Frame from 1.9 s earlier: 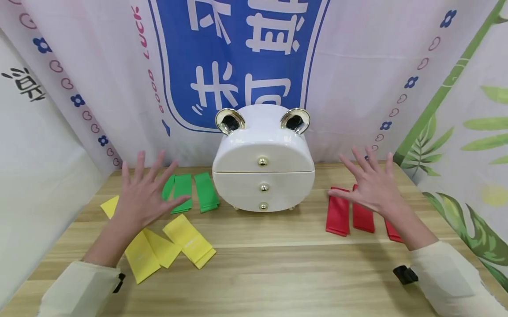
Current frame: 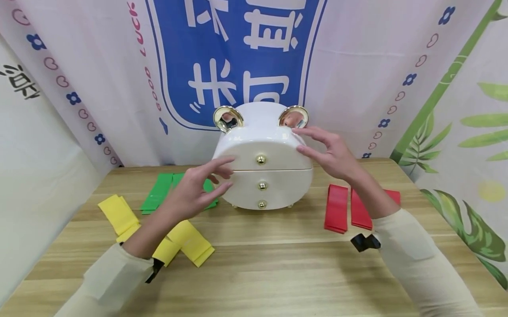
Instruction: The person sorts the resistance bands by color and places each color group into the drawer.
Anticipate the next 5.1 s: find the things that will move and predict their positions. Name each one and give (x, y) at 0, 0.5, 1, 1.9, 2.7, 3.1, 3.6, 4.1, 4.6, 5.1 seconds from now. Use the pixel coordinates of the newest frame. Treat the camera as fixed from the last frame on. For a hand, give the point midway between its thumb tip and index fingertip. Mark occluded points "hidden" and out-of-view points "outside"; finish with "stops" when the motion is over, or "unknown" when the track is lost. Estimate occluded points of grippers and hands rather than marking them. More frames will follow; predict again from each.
white drawer with gold knob: (261, 157) (261, 157) (261, 157) (262, 158) (261, 165) (261, 168) (261, 170) stops
left hand: (228, 172) (246, 169) (255, 163) (258, 162) (257, 177) (258, 183) (257, 188) (257, 190) (224, 183) (178, 158)
right hand: (289, 140) (281, 133) stops

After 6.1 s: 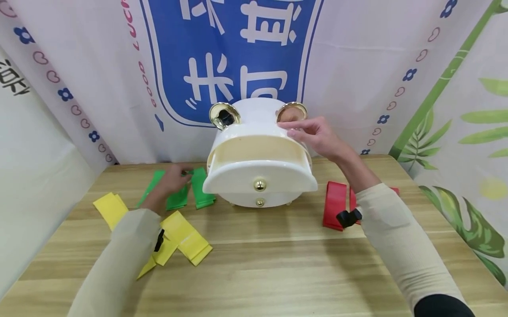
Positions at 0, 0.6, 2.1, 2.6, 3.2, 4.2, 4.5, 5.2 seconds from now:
green resistance band: (201, 189) (201, 189) (193, 172) (191, 168) (192, 155) (201, 150) (196, 148) (209, 127)
left hand: (187, 172) (187, 176) (179, 151) (172, 143) (170, 129) (187, 107) (182, 109) (196, 82)

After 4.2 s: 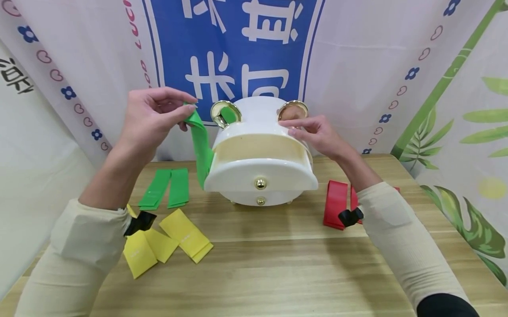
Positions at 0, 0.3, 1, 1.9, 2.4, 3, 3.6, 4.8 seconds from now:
green resistance band: (202, 148) (197, 146) (211, 124) (293, 133) (274, 151) (240, 154) (228, 156) (221, 159)
left hand: (188, 106) (183, 107) (197, 81) (281, 101) (260, 133) (234, 148) (222, 158) (183, 153)

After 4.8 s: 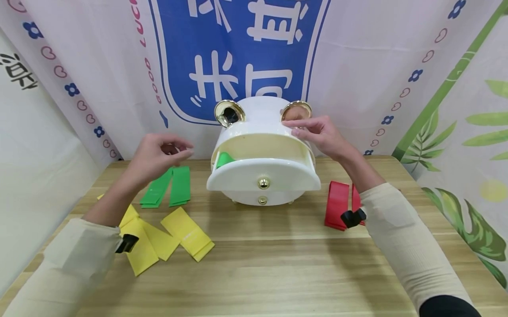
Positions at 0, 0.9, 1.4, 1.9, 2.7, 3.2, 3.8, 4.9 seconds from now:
green resistance band: (180, 186) (180, 186) (180, 186) (184, 184) (182, 180) (186, 167) (193, 158) (201, 135)
left hand: (187, 151) (175, 169) (175, 173) (173, 170) (170, 162) (169, 147) (175, 141) (179, 110)

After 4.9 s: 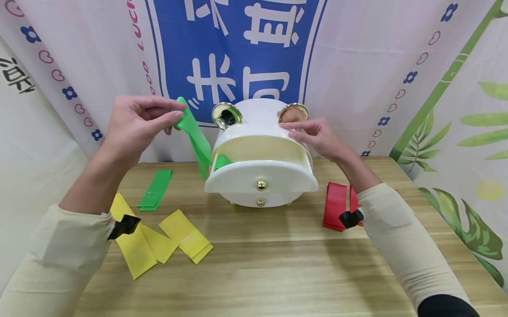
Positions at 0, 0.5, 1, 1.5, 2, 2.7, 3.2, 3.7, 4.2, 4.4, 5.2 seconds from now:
green resistance band: (197, 137) (206, 128) (220, 122) (241, 124) (265, 128) (294, 133) (277, 147) (253, 149) (241, 152) (236, 154) (227, 158)
left hand: (176, 112) (190, 102) (202, 86) (228, 94) (257, 98) (286, 109) (267, 128) (245, 139) (232, 150) (226, 154) (207, 150)

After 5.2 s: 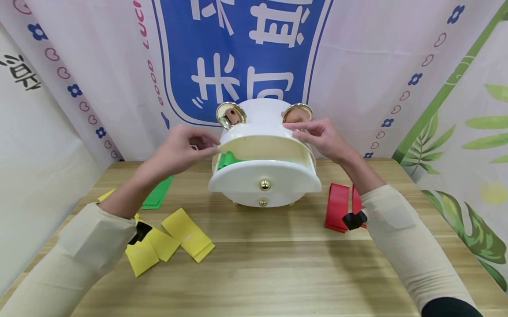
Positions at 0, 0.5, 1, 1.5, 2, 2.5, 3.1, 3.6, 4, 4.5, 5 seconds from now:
green resistance band: (157, 193) (157, 193) (157, 193) (166, 191) (166, 190) (162, 187) (163, 179) (164, 179) (170, 175) (180, 172) (185, 168)
left hand: (212, 149) (178, 147) (168, 164) (165, 174) (164, 173) (156, 168) (153, 163) (151, 161) (155, 156) (158, 153) (163, 148)

